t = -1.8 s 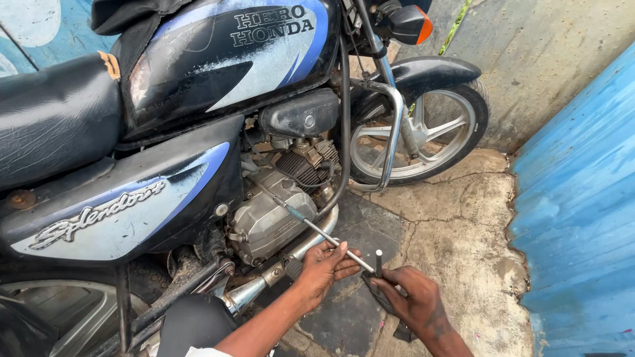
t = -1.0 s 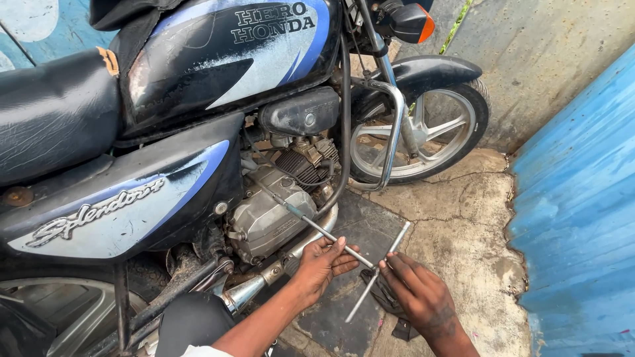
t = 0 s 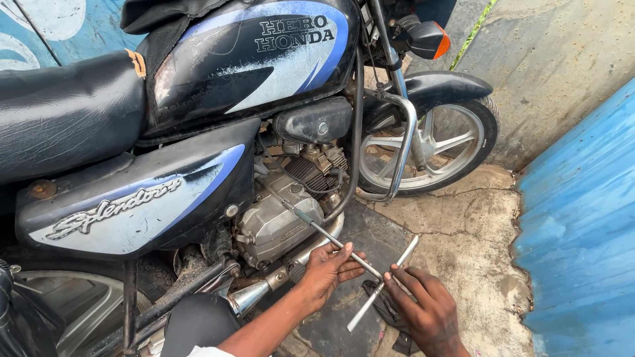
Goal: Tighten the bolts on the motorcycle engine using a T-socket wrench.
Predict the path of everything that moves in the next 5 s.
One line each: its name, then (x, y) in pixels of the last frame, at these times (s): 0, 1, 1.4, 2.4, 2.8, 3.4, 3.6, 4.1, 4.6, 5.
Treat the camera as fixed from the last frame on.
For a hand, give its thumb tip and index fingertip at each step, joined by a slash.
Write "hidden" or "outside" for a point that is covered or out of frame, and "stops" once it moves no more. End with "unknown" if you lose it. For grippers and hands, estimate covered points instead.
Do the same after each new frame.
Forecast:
right hand: (390, 292)/(386, 278) (391, 288)/(388, 278) (391, 286)/(388, 279) (400, 287)/(395, 276) (384, 291)/(390, 279) (390, 295)/(384, 281) (386, 294)/(388, 277) (399, 281)/(394, 267) (383, 291)/(388, 283) (405, 284)/(396, 272)

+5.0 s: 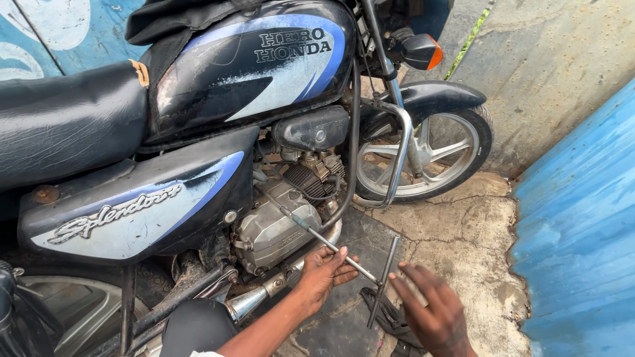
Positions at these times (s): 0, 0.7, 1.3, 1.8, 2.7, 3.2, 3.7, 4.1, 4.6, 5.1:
right hand: (402, 288)/(393, 275) (382, 294)/(386, 288) (387, 293)/(392, 279) (381, 296)/(386, 280) (382, 297)/(390, 281) (388, 287)/(392, 277) (385, 290)/(389, 278) (392, 287)/(392, 280) (384, 294)/(389, 282) (389, 297)/(384, 280)

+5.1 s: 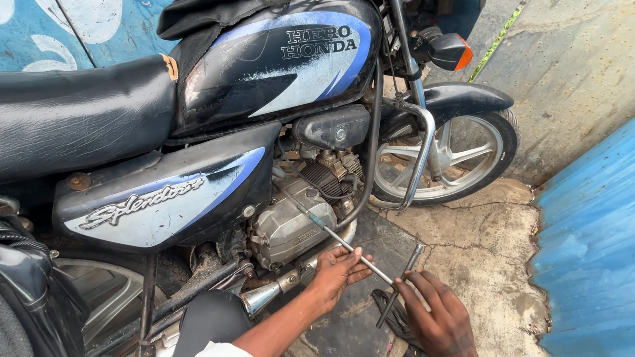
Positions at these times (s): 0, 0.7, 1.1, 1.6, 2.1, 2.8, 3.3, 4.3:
left hand: (360, 249)/(360, 253) (361, 248)/(361, 253) (360, 248)/(360, 253) (359, 249)/(359, 251) (360, 247)/(360, 253) (357, 246)/(360, 255) (405, 327)/(406, 301) outside/(412, 285)
right hand: (403, 300)/(399, 282) (394, 296)/(396, 293) (395, 288)/(406, 268) (401, 293)/(389, 274) (389, 327)/(382, 283) (372, 318)/(396, 278) (387, 291)/(388, 262) (392, 271)/(409, 269)

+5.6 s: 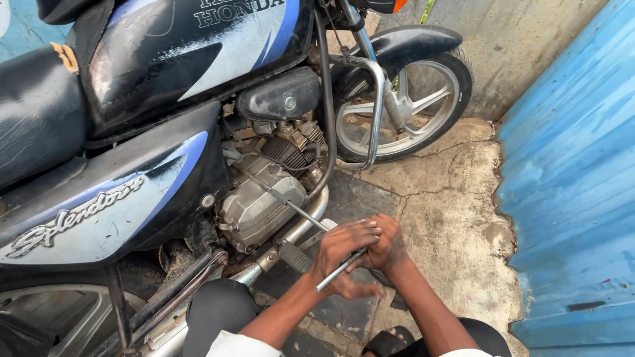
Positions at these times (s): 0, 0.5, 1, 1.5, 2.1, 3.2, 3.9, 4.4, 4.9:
metal T-socket wrench: (323, 229) (320, 227) (318, 228) (318, 221) (331, 224) (323, 199) (336, 203) (340, 204) (342, 208)
left hand: (381, 295)/(376, 242) (378, 249)/(372, 249) (378, 251)/(371, 245) (387, 243)/(381, 251) (369, 259)/(356, 230) (340, 217)/(347, 208) (336, 211)/(344, 199) (328, 208)/(343, 195) (337, 212)/(346, 205)
right hand: (345, 270)/(365, 241) (351, 241)/(356, 238) (353, 252)/(357, 255) (360, 241)/(351, 260) (367, 243)/(361, 228) (352, 227)/(352, 213) (365, 224)/(370, 218) (384, 208)/(388, 215) (368, 231)/(370, 223)

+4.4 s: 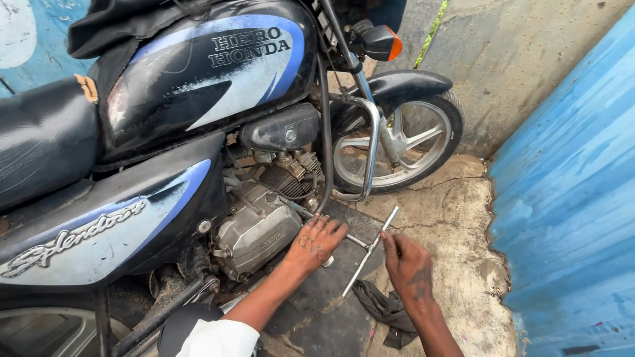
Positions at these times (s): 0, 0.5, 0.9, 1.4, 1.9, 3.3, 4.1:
left hand: (328, 236)/(343, 224) (336, 240)/(345, 233) (349, 251)/(361, 241) (346, 245)/(357, 236) (339, 242)/(353, 232) stops
right hand: (383, 238)/(386, 246) (367, 260)/(369, 252) (365, 257)/(369, 253) (377, 248)/(379, 238) (368, 258)/(374, 251) (372, 251)/(374, 245) (369, 265)/(372, 250)

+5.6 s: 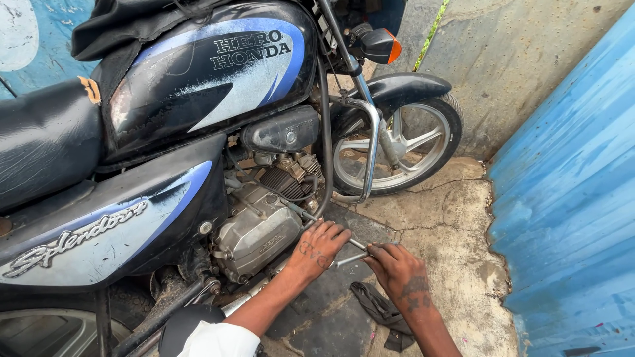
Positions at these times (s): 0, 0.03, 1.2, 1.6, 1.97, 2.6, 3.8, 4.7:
right hand: (366, 260)/(370, 248) (366, 260)/(370, 248) (374, 259)/(381, 231) (368, 254)/(373, 248) (378, 245)/(377, 261) (371, 263)/(372, 244) (366, 254)/(372, 242) (367, 266)/(376, 247)

